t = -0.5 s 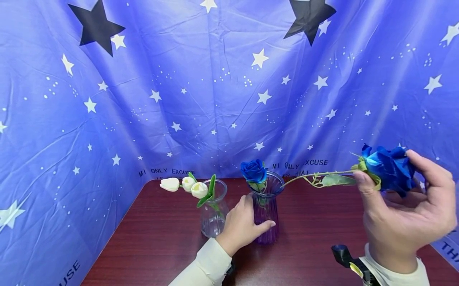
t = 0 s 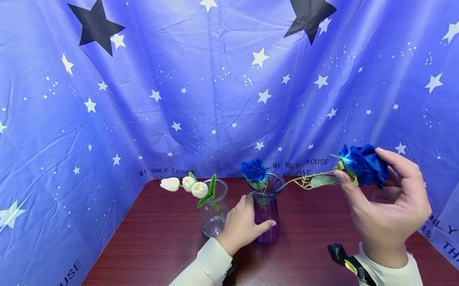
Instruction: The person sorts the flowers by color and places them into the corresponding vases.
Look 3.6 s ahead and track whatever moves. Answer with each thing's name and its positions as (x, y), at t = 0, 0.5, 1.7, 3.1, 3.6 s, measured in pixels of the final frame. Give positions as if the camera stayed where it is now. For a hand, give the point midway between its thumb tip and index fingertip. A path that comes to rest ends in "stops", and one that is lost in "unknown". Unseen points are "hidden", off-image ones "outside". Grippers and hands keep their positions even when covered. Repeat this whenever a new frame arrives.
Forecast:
blue artificial rose: (362, 164) (337, 163) (314, 166) (288, 172) hidden
right hand: (365, 163) (339, 162) (316, 167) (296, 174) unknown

